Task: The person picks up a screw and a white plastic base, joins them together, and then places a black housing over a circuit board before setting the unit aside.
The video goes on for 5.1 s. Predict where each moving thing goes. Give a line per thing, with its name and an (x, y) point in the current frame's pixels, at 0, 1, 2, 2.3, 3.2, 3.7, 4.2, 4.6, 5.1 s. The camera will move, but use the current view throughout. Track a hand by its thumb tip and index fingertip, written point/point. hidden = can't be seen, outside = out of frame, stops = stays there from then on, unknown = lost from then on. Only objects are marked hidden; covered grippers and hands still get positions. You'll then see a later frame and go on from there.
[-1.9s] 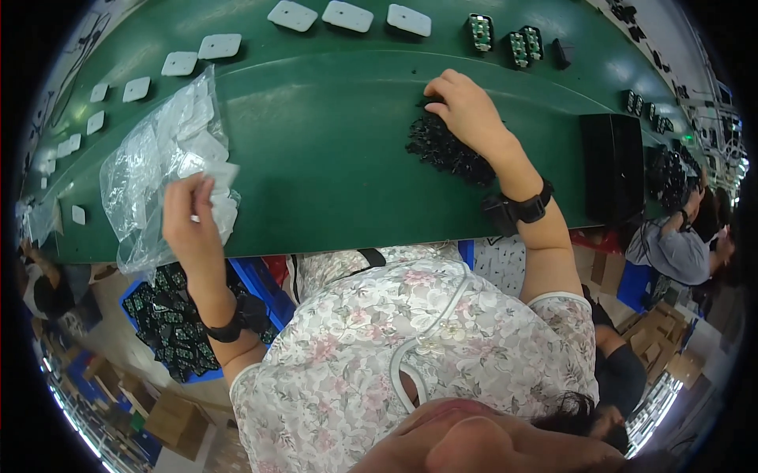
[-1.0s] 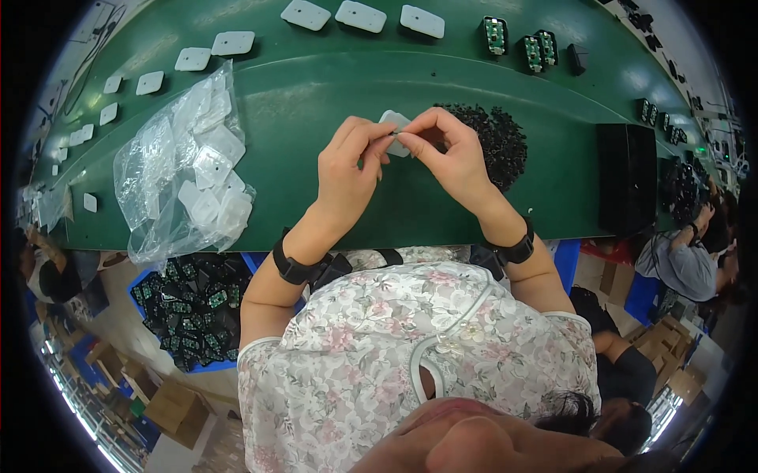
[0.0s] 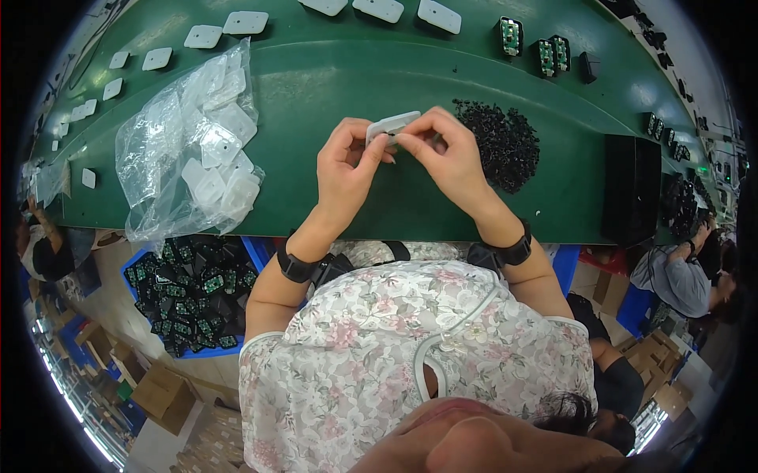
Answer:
white plastic base: (392, 127) (344, 115) hidden hidden (356, 101) (474, 30) (487, 17) (465, 8) (465, 8)
white plastic base: hidden hidden hidden hidden hidden hidden (207, 149) (228, 167) (375, 142)
black housing with circuit board: (510, 37) (514, 39) (349, 125) (347, 122) (352, 74) (467, 12) (484, 28) (459, 19) (459, 19)
small black screw: (392, 135) (336, 111) hidden hidden (382, 85) (488, 28) hidden hidden hidden
left hand: (382, 138)/(382, 136) (330, 92)/(325, 83) (319, 139)/(339, 106) (324, 143)/(344, 110) (364, 105)/(373, 95) (238, 143)/(217, 138) (219, 154)/(192, 141) (236, 181)/(209, 148) (365, 155)/(374, 130)
right hand: (404, 138)/(412, 127) (498, 24)/(516, 20) (369, 129)/(351, 107) (373, 129)/(353, 110) (380, 94)/(383, 52) (489, 25)/(484, 2) (480, 14)/(469, 2) (495, 40)/(493, 29) (459, 101)/(467, 97)

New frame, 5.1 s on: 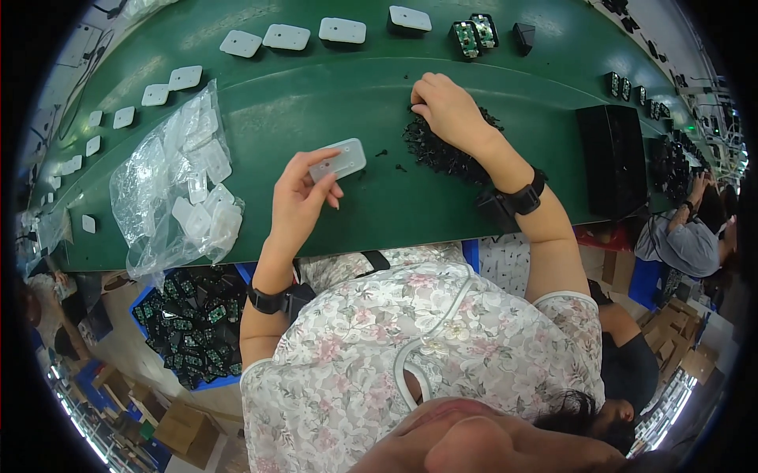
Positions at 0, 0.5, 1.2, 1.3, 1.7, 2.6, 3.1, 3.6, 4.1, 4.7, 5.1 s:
white plastic base: (338, 160) (336, 148) (337, 149) (335, 142) (332, 160) (319, 146) (337, 147) (286, 145) (298, 139) (295, 139) (292, 139)
black housing with circuit board: (465, 40) (465, 40) (465, 40) (465, 40) (465, 40) (465, 40) (465, 40) (449, 38) (361, 109) (288, 152) (290, 147)
small black screw: hidden hidden (380, 123) (367, 132) (348, 141) (338, 151) (337, 153) (285, 143) (306, 134) (312, 127) (317, 122)
left hand: (330, 174)/(334, 148) (334, 151)/(336, 138) (345, 147)/(344, 136) (351, 144)/(348, 130) (343, 149)/(345, 142) (331, 154)/(334, 152) (324, 159)/(331, 148) (275, 127)/(273, 122) (295, 158)/(281, 127) (285, 170)/(295, 134) (310, 168)/(299, 133)
right hand: (416, 105)/(422, 99) (412, 104)/(412, 92) (383, 115)/(389, 107) (371, 121)/(378, 112) (359, 142)/(357, 131) (351, 149)/(360, 134) (348, 156)/(355, 139) (431, 36)/(443, 14) (383, 115)/(377, 89) (332, 146)/(312, 125) (335, 144)/(312, 121)

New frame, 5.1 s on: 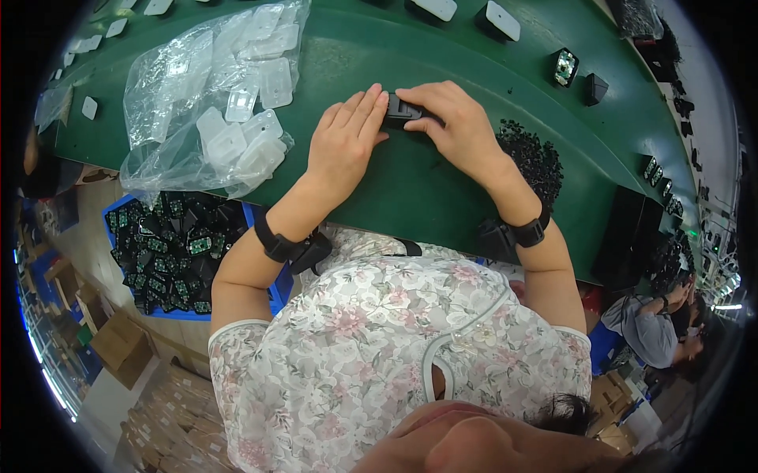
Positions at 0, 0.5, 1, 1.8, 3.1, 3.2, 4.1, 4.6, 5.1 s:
white plastic base: (422, 105) (438, 108) (559, 36) (552, 24) stops
white plastic base: hidden hidden hidden hidden (447, 116) (445, 115) (431, 111) (430, 128) (422, 121)
black housing with circuit board: (402, 109) (436, 77) (545, 20) (540, 30) stops
small black screw: hidden hidden hidden hidden (451, 120) (449, 120) (423, 121) (422, 133) (416, 119)
left hand: (377, 132)/(387, 93) (407, 108)/(410, 99) (356, 120)/(364, 104) (245, 94)/(227, 90) (438, 127)/(447, 114) (438, 127)/(446, 115) (414, 125)/(419, 119) (414, 132)/(417, 132) (393, 103)/(401, 103)
right hand: (416, 121)/(406, 88) (427, 101)/(430, 61) (538, 28)/(538, 12) (558, 13)/(555, 3) (459, 118)/(461, 107) (457, 118)/(461, 106) (434, 129)/(440, 129) (436, 136)/(455, 116) (451, 110)/(466, 101)

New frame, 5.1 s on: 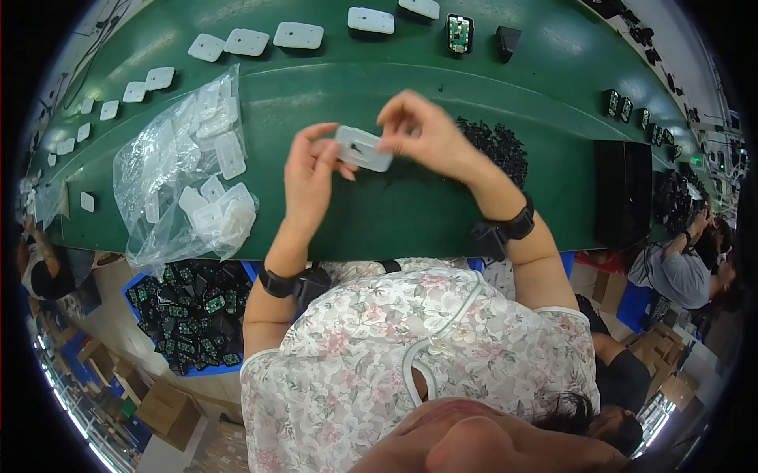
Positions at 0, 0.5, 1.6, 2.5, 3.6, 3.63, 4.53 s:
white plastic base: (362, 148) (318, 142) hidden (321, 142) (439, 32) (441, 31) (417, 30)
black housing with circuit board: (459, 34) (439, 37) (306, 161) (310, 125) (436, 44) (438, 43) (414, 43)
small black screw: (356, 148) (320, 132) hidden (350, 117) hidden hidden hidden
left hand: (332, 140)/(341, 137) (327, 132)/(304, 113) (309, 168)/(327, 133) (335, 135)/(340, 126) (230, 167)/(201, 158) (229, 167)/(201, 158) (303, 178)/(312, 165)
right hand: (383, 129)/(397, 115) (441, 39)/(449, 19) (361, 150)/(336, 131) (356, 122)/(346, 91) (428, 29)/(422, 19) (427, 26)/(421, 17) (454, 115)/(458, 109)

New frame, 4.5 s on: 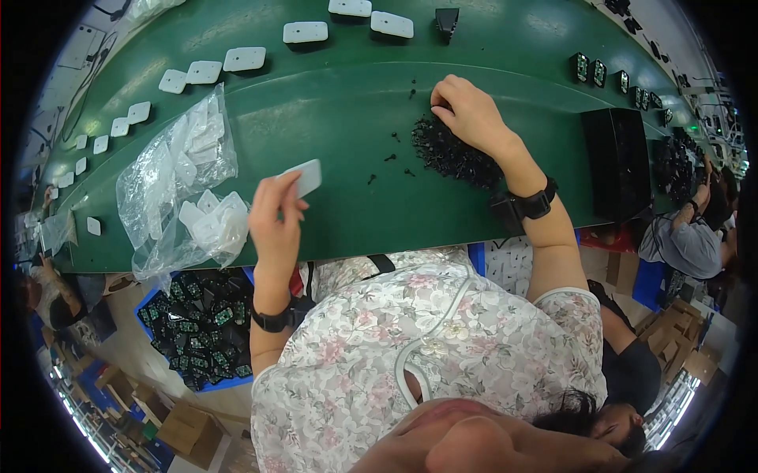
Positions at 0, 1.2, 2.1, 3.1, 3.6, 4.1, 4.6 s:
white plastic base: (301, 180) (345, 160) (342, 145) (353, 153) (319, 147) (305, 152) (319, 151)
black housing with circuit board: (447, 25) (447, 25) (447, 25) (447, 25) (437, 12) (380, 66) (324, 129)
small black screw: hidden (394, 131) (345, 148) (349, 159) (313, 145) (303, 151) (322, 147)
left hand: (291, 186)/(298, 173) (336, 160)/(342, 151) (336, 155)/(337, 140) (344, 164)/(345, 160) (292, 138)/(298, 134) (315, 159)/(290, 138) (305, 167)/(299, 136)
right hand: (437, 106)/(441, 99) (395, 135)/(398, 127) (357, 152)/(359, 149) (359, 159)/(369, 143) (411, 47)/(395, 30) (389, 77)/(383, 52) (355, 128)/(340, 108)

